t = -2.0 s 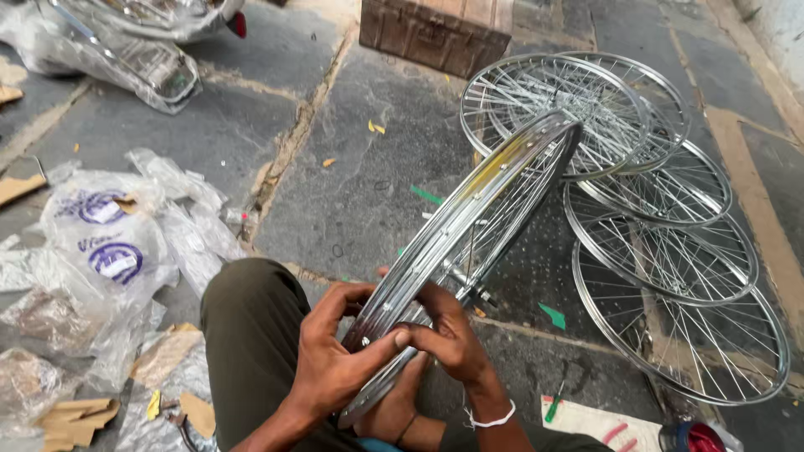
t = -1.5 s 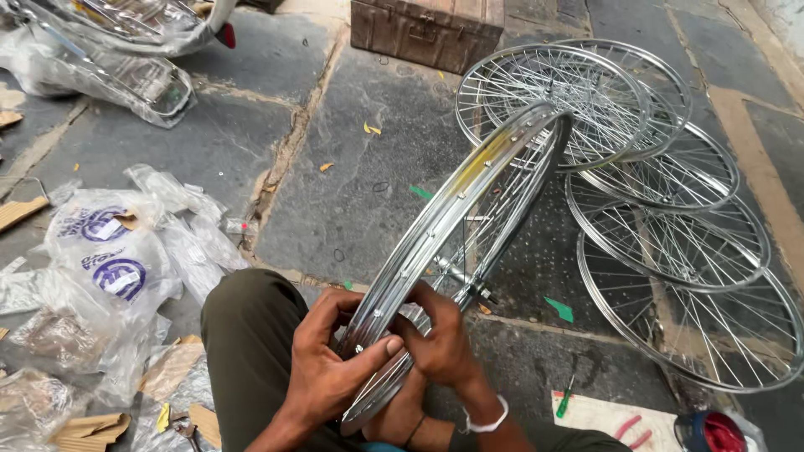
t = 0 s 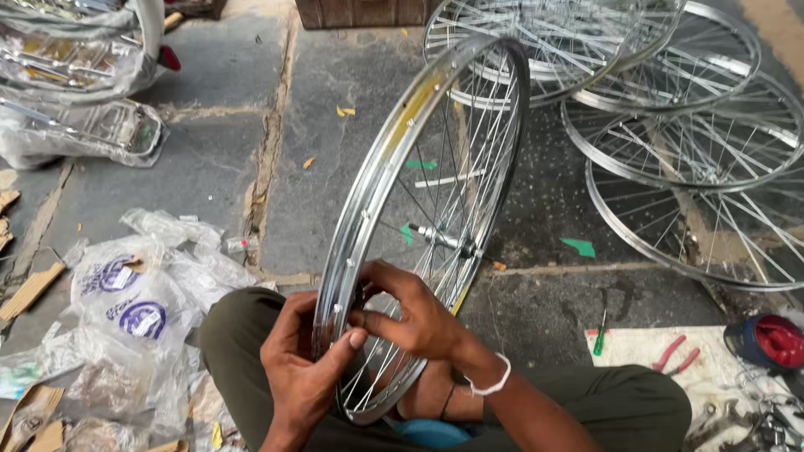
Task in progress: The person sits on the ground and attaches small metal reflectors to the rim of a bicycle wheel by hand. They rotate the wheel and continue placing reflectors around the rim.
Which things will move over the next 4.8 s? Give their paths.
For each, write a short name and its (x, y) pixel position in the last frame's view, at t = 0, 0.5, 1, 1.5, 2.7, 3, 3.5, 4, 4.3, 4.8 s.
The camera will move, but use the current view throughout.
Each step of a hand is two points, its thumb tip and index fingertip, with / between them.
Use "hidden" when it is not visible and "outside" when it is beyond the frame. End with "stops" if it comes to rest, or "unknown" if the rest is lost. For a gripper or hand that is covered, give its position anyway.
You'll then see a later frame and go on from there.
small round metal spoke wrench: (359, 295) (369, 296) hidden hidden hidden (393, 321) (397, 313) (401, 305) (400, 312) (399, 317)
left hand: (358, 329)/(336, 295) (365, 334)/(352, 291) (368, 328)/(350, 284) (377, 328)/(359, 287) (379, 335)/(360, 302) (380, 336)/(360, 300) (377, 325)/(360, 290) (381, 322)/(362, 293) (386, 340)/(379, 300) (381, 331)/(352, 284)
right hand: (354, 323)/(343, 292) (352, 317)/(359, 299) (344, 302)/(364, 273) (372, 306)/(384, 268) (393, 333)/(372, 300) (357, 321)/(381, 299) (351, 315)/(376, 303) (373, 311)/(395, 282) (389, 320)/(395, 285) (361, 312)/(387, 284)

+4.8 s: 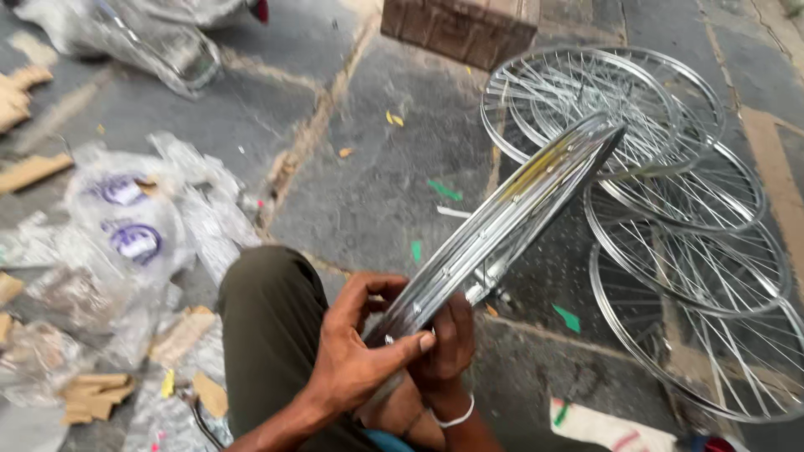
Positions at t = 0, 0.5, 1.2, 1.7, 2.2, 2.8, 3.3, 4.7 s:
chrome spoked bicycle wheel with yellow patch: (487, 261) (486, 270) (497, 272) (508, 262) (494, 265) (494, 262) (493, 266) (487, 263)
left hand: (425, 339)/(406, 287) (428, 344)/(420, 300) (436, 333)/(421, 299) (420, 349)/(411, 298) (409, 341)/(390, 303) (425, 348)/(415, 308) (421, 351)/(411, 308) (423, 337)/(405, 305)
right hand: (403, 315)/(437, 297) (429, 332)/(443, 316) (423, 339)/(426, 326) (437, 309)/(441, 291) (404, 313)/(415, 299) (422, 335)/(436, 313) (417, 332)/(429, 304) (430, 319)/(433, 295)

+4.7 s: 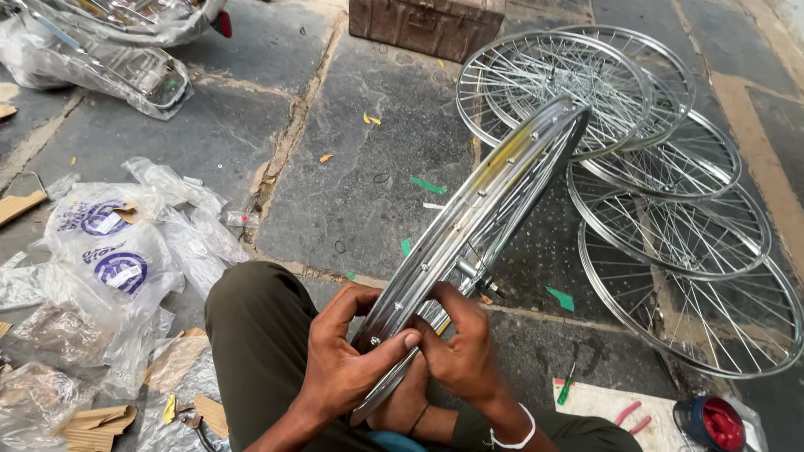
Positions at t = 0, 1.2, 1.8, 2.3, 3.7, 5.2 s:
small round metal spoke wrench: hidden hidden hidden hidden (421, 310) (426, 327)
left hand: (413, 338)/(392, 308) (421, 344)/(398, 297) (430, 351)/(408, 302) (417, 313)/(395, 262) (399, 325)/(385, 285) (410, 336)/(406, 297)
right hand: (420, 319)/(420, 294) (397, 333)/(408, 307) (423, 314)/(433, 286) (425, 314)/(424, 302) (398, 307)/(417, 276) (394, 317)/(412, 295)

